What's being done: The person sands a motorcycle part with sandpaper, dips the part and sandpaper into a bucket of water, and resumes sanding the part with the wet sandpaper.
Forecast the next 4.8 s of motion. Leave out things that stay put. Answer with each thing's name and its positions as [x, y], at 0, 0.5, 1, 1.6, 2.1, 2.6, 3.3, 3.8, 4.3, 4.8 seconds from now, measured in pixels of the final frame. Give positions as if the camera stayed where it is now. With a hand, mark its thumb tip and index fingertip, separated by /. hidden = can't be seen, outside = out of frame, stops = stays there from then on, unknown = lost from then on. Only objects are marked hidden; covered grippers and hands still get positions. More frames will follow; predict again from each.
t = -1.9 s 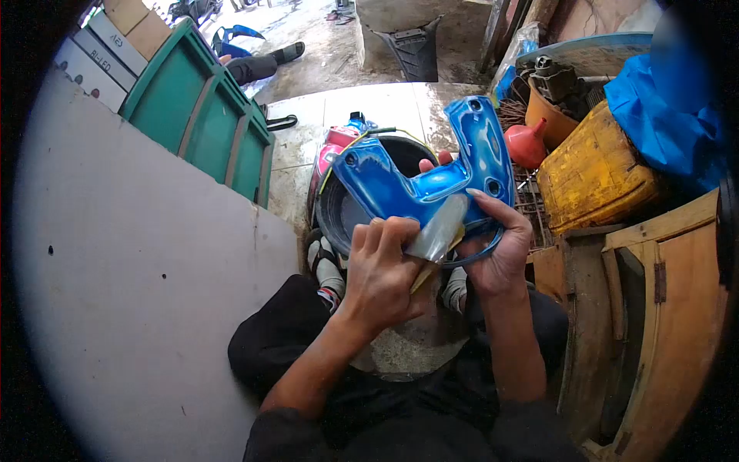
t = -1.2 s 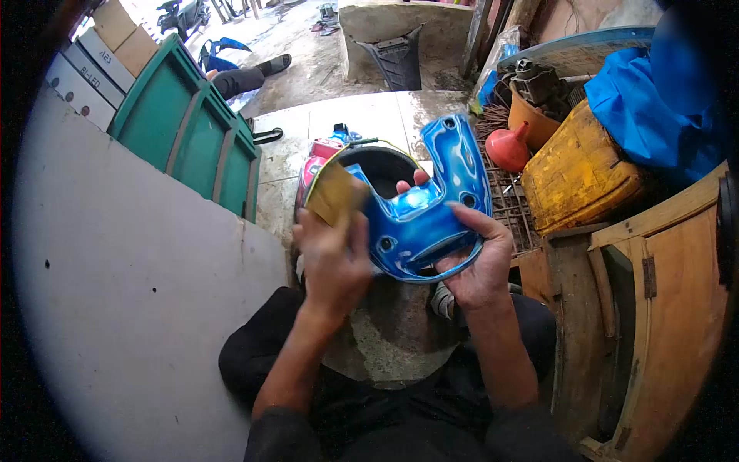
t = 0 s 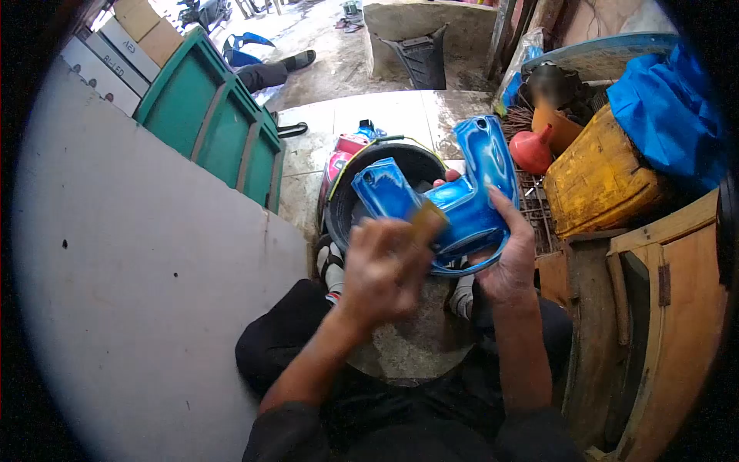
blue motorcycle cover panel: [457, 213] [444, 216] [445, 214] [444, 221] [438, 228] [439, 228] [451, 226] [430, 223] [440, 217] [440, 221]
folded yellow-backed sandpaper: [426, 226] [394, 208] [342, 181] [350, 182] [332, 174] [330, 171] [418, 215] [381, 192] [380, 193] [366, 187]
left hand: [426, 254]/[422, 242] [403, 239]/[400, 219] [369, 203]/[359, 182] [386, 210]/[378, 174] [379, 207]/[367, 175] [360, 200]/[348, 165] [401, 237]/[404, 220] [389, 216]/[384, 188] [392, 204]/[385, 190] [369, 204]/[378, 209]
right hand: [499, 180]/[458, 167] [498, 180]/[456, 168] [497, 184]/[456, 171] [502, 185]/[459, 169] [499, 192]/[452, 171] [500, 195]/[449, 171] [496, 191]/[447, 169] [486, 179]/[442, 168] [512, 179]/[466, 167] [491, 186]/[458, 175]

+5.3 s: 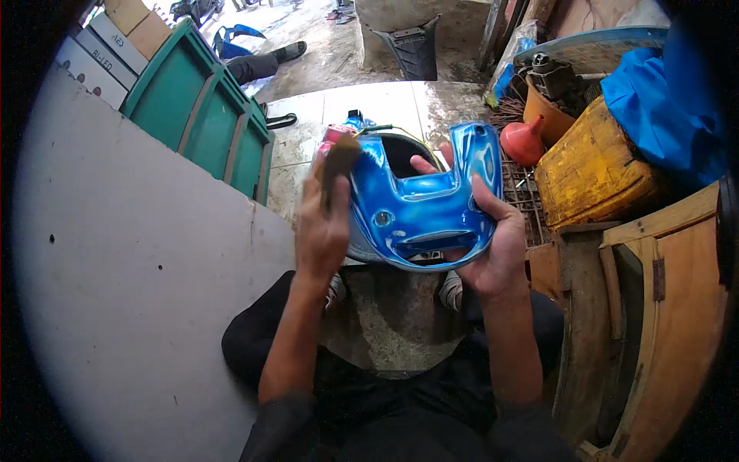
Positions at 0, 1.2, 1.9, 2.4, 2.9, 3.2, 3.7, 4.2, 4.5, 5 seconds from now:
blue motorcycle cover panel: [425, 208] [448, 199] [442, 208] [444, 207] [447, 205] [450, 205] [452, 204] [454, 193] [448, 196] [439, 208]
folded yellow-backed sandpaper: [337, 166] [422, 232] [356, 175] [382, 197] [400, 213] [396, 214] [342, 175] [435, 237] [425, 226] [390, 203]
left hand: [342, 180]/[339, 160] [391, 228]/[395, 193] [381, 209]/[378, 192] [389, 210]/[383, 189] [396, 233]/[399, 203] [386, 230]/[389, 207] [366, 206]/[365, 184] [432, 254]/[438, 231] [415, 234]/[419, 211] [396, 225]/[391, 203]
right hand: [484, 171]/[446, 150] [503, 181]/[449, 153] [503, 185]/[451, 159] [505, 183]/[452, 157] [506, 180]/[457, 152] [512, 181]/[457, 150] [512, 181]/[458, 154] [505, 181]/[463, 156] [494, 180]/[452, 157] [500, 183]/[452, 156]

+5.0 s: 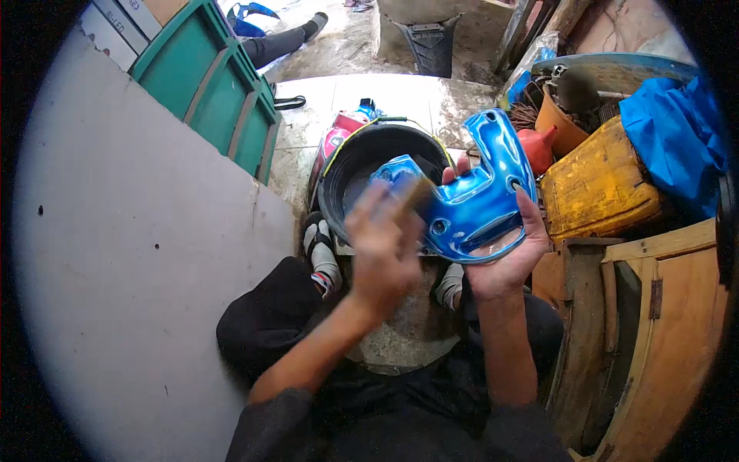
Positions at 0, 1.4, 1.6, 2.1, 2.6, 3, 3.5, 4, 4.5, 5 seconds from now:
blue motorcycle cover panel: [464, 208] [473, 202] [471, 209] [472, 208] [480, 200] [464, 207] [477, 205] [463, 213] [474, 206] [476, 207]
folded yellow-backed sandpaper: [412, 198] [475, 258] [425, 208] [395, 179] [454, 236] [415, 179] [452, 235] [379, 169] [438, 227] [408, 185]
left hand: [417, 220]/[413, 197] [450, 266]/[460, 242] [421, 236]/[425, 214] [406, 210]/[408, 197] [446, 258]/[453, 231] [415, 208]/[410, 185] [450, 261]/[457, 232] [391, 189]/[387, 177] [437, 245]/[443, 214] [412, 207]/[410, 178]

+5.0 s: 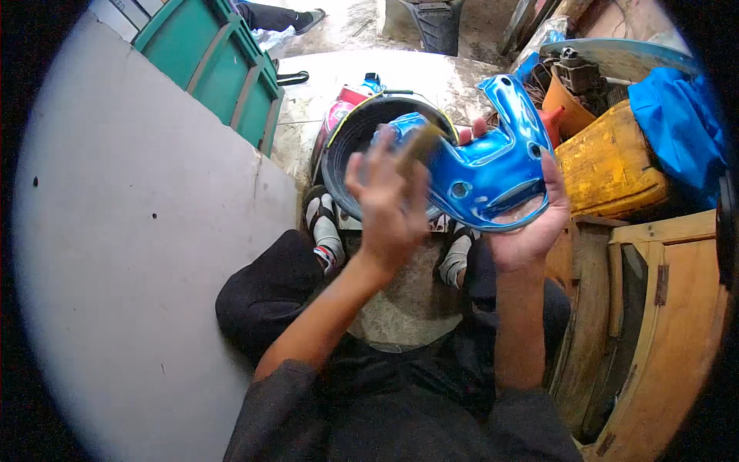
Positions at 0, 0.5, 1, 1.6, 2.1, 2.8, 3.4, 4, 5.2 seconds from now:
blue motorcycle cover panel: [487, 172] [479, 176] [488, 170] [500, 168] [469, 173] [472, 167] [438, 162] [441, 159] [320, 197]
folded yellow-backed sandpaper: [418, 148] [430, 174] [446, 170] [473, 201] [388, 130] [404, 159] [358, 152] [366, 172] [362, 204]
left hand: [421, 171]/[420, 141] [433, 194]/[438, 161] [447, 193]/[457, 167] [457, 220]/[463, 184] [405, 160]/[395, 136] [401, 166]/[398, 133] [369, 140]/[378, 119] [353, 144]/[382, 147] [248, 184]/[300, 140]
right hand: [552, 155]/[499, 119] [542, 153]/[496, 124] [550, 151]/[498, 123] [553, 160]/[515, 132] [537, 151]/[487, 123] [524, 146]/[473, 121] [501, 141]/[466, 131] [383, 235]/[373, 174] [374, 245]/[372, 190]

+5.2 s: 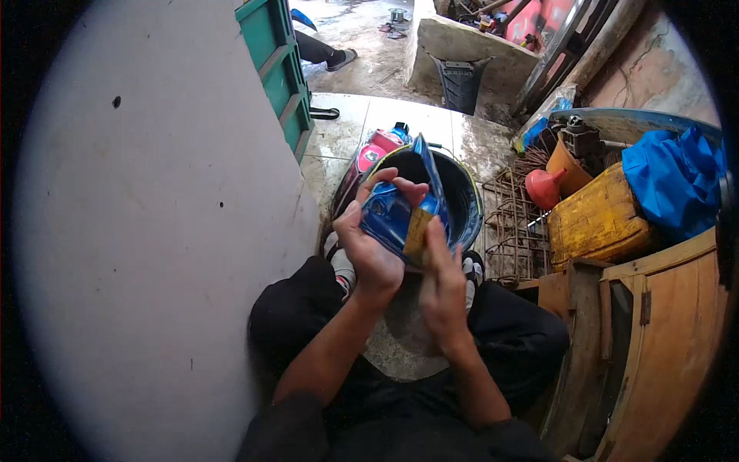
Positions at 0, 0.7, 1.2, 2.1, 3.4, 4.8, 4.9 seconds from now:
blue motorcycle cover panel: [403, 219] [395, 226] [408, 232] [407, 227] [435, 248] [438, 262] [432, 259]
folded yellow-backed sandpaper: [419, 233] [418, 258] [462, 247] [428, 248] [467, 253] [481, 254] [458, 264]
left hand: [341, 197]/[391, 171] [324, 186]/[381, 176] [330, 185]/[380, 174] [341, 201]/[382, 184] [378, 223]/[404, 208] [376, 221]/[414, 208] [381, 225]/[419, 213]
right hand: [423, 269]/[431, 223] [412, 293]/[403, 242] [454, 256]/[461, 224] [422, 276]/[419, 238] [452, 274]/[453, 245] [459, 264]/[462, 235] [454, 275]/[451, 250]

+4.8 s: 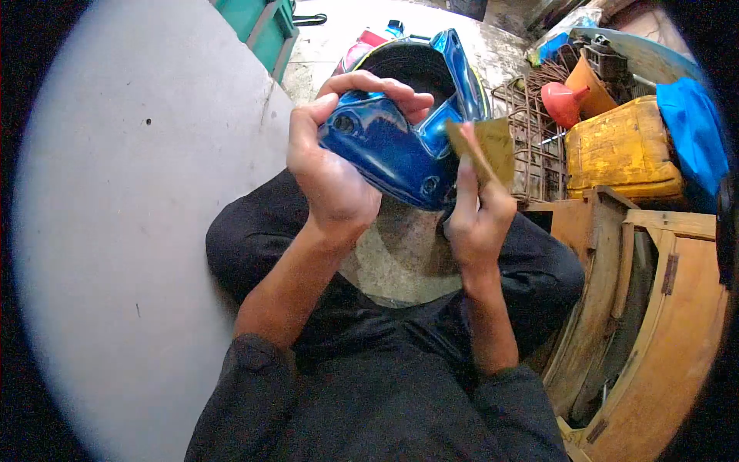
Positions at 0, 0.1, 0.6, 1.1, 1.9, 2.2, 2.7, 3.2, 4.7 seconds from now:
blue motorcycle cover panel: [416, 156] [405, 150] [411, 138] [413, 139] [409, 149] [409, 150] [414, 153] [409, 147] [400, 145]
folded yellow-backed sandpaper: [484, 154] [450, 164] [436, 180] [425, 186] [478, 157] [485, 155] [481, 159] [475, 160] [440, 183]
left hand: [319, 98]/[374, 77] [323, 102]/[382, 82] [306, 102]/[356, 77] [300, 108]/[340, 84] [302, 109]/[338, 84] [303, 110]/[337, 88] [316, 108]/[340, 99] [308, 109]/[331, 102] [292, 105]/[319, 98]
right hand: [454, 166]/[458, 126] [446, 179]/[440, 144] [428, 204]/[412, 164] [414, 214]/[400, 177] [450, 172]/[453, 132] [452, 173]/[448, 135] [449, 173]/[444, 144] [447, 175]/[439, 147] [441, 194]/[427, 169]

